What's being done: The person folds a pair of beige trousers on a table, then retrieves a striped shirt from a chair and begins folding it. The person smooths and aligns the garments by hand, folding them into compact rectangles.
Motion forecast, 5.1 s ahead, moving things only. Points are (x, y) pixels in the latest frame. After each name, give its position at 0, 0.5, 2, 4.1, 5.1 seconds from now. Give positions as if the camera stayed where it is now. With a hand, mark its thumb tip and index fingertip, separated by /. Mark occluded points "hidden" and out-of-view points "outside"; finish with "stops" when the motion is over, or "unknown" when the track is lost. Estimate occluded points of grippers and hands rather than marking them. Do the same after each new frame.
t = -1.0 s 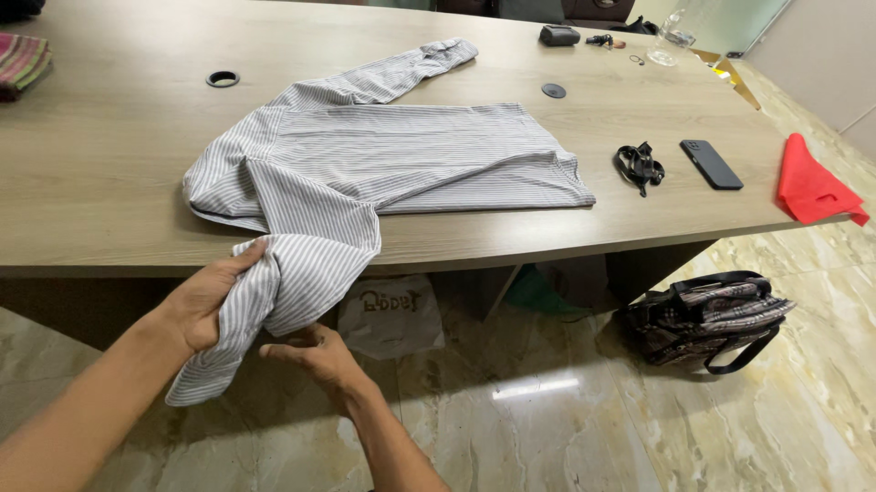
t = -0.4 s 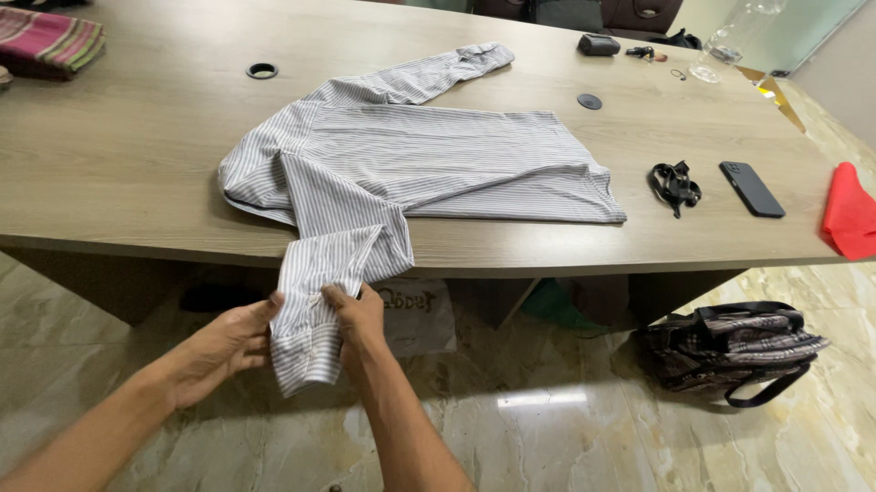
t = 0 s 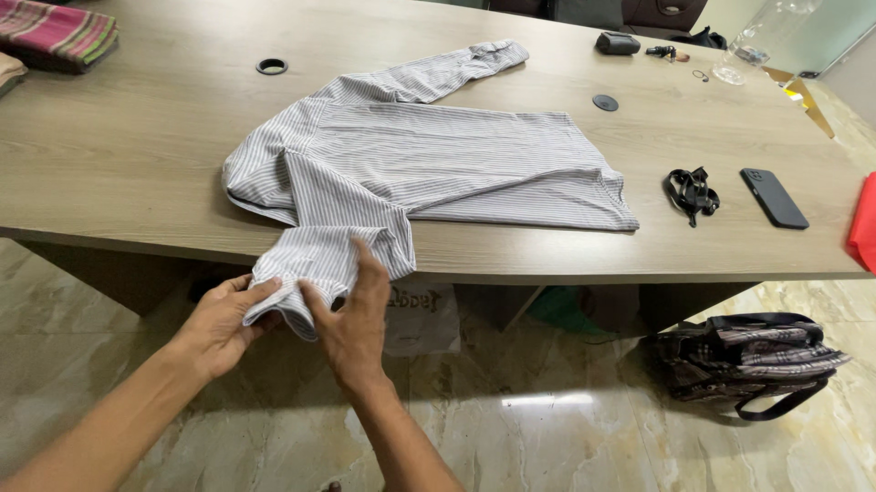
grey and white striped shirt: (404, 171) (425, 159) (423, 146) (456, 149) (437, 162)
left hand: (275, 284)/(278, 278) (321, 244)/(325, 250) (311, 165)/(289, 165) (330, 182)/(318, 162) (279, 197)/(254, 187)
right hand: (303, 293)/(345, 257) (367, 265)/(357, 241) (555, 187)/(562, 182) (597, 189)/(598, 182) (599, 203)/(620, 192)

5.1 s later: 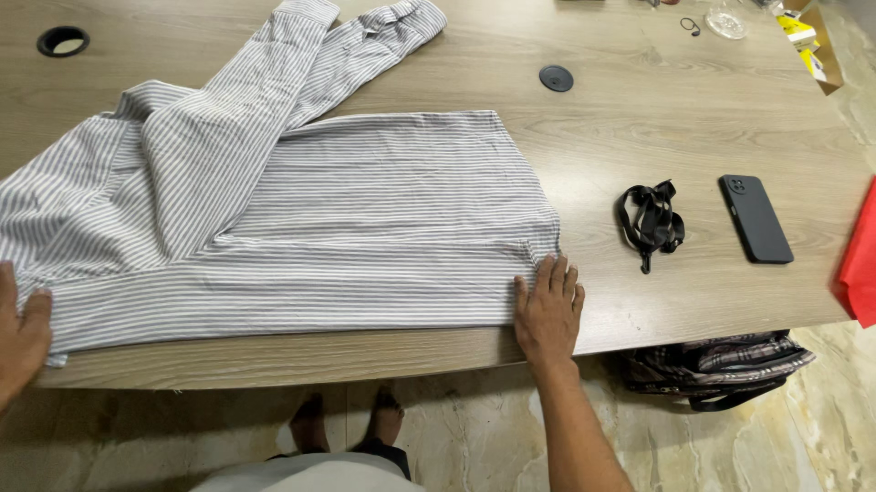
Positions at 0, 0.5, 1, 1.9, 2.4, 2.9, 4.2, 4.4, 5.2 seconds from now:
grey and white striped shirt: (281, 221) (296, 216) (305, 219) (314, 211) (303, 210) (297, 217) (263, 216) (265, 218) (291, 218)
left hand: (43, 289)/(9, 270) (271, 294)/(269, 244) (257, 261)/(258, 247) (273, 261)/(283, 232) (307, 303)/(309, 252) (87, 298)/(49, 264) (47, 328)/(10, 285) (33, 335)/outside (243, 247)/(251, 232)
right hand: (516, 276)/(550, 252) (440, 283)/(460, 244) (516, 255)/(526, 247) (529, 242)/(531, 227) (432, 281)/(446, 240) (496, 280)/(517, 246) (345, 282)/(364, 240) (423, 275)/(447, 240) (501, 253)/(522, 222)

